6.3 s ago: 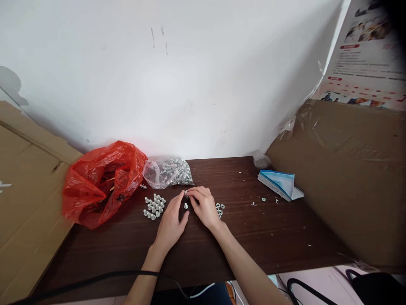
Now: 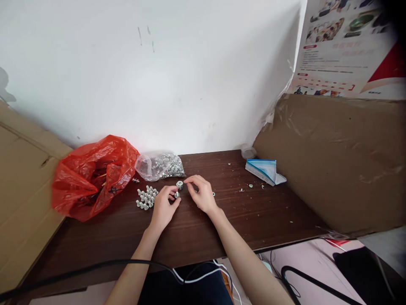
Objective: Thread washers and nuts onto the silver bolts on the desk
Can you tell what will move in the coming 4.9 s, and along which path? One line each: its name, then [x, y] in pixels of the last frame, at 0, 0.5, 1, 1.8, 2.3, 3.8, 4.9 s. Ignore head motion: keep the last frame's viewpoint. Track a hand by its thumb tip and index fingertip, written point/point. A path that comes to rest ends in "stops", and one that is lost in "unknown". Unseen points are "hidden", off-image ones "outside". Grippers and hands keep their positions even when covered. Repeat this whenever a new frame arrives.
small silver washer: hidden hidden [195, 189] [184, 179] stops
left hand: [178, 198]/[180, 190] [178, 196]/[180, 193] [178, 195]/[179, 195] [182, 195]/[185, 196] [182, 195]/[179, 200] [182, 195]/[180, 199] [182, 195]/[184, 197]
right hand: [190, 184]/[184, 184] [193, 185]/[195, 188] [195, 190]/[194, 189] [187, 184]/[185, 182] [180, 194]/[179, 196] [182, 193]/[179, 193] [181, 194]/[184, 194]

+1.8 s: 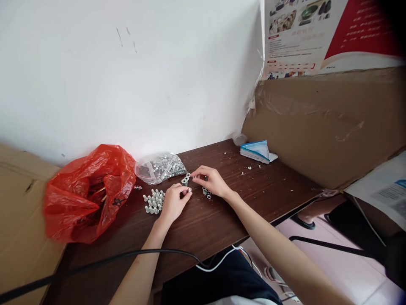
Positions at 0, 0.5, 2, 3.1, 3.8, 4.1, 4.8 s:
left hand: [190, 192]/[192, 192] [190, 191]/[188, 197] [190, 191]/[188, 196] [190, 191]/[192, 193] [189, 191]/[191, 193] [189, 190]/[191, 189] [188, 185]/[190, 184]
right hand: [193, 179]/[191, 178] [189, 189]/[188, 191] [190, 189]/[187, 189] [189, 190]/[192, 189] [190, 190]/[191, 189] [190, 188]/[192, 189] [191, 183]/[188, 182]

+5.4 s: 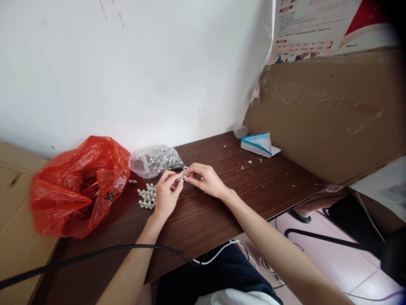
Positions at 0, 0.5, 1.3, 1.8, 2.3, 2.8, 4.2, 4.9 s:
right hand: [185, 179]/[183, 177] [186, 180]/[183, 179] [185, 178]/[187, 179] [186, 175]/[191, 182] [184, 174]/[192, 185] [183, 175]/[186, 179] [184, 179]/[183, 178] [185, 174]/[190, 181]

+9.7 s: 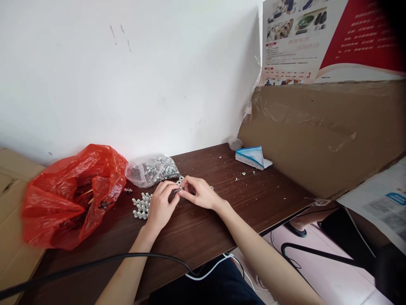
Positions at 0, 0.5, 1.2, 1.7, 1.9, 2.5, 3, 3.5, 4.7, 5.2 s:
left hand: [179, 191]/[182, 190] [178, 191]/[181, 188] [181, 193]/[184, 192] [180, 192]/[182, 191] [180, 192]/[183, 191] [182, 193]/[183, 190] [180, 187]/[181, 187] [182, 189]/[181, 186] [186, 193]/[185, 182] [186, 193]/[184, 191]
right hand: [180, 191]/[184, 190] [181, 189]/[181, 188] [182, 186]/[187, 194] [180, 189]/[186, 195] [182, 187]/[188, 194] [181, 187]/[187, 194] [184, 182]/[190, 192] [184, 182]/[190, 192] [183, 184]/[187, 193] [181, 186]/[187, 195]

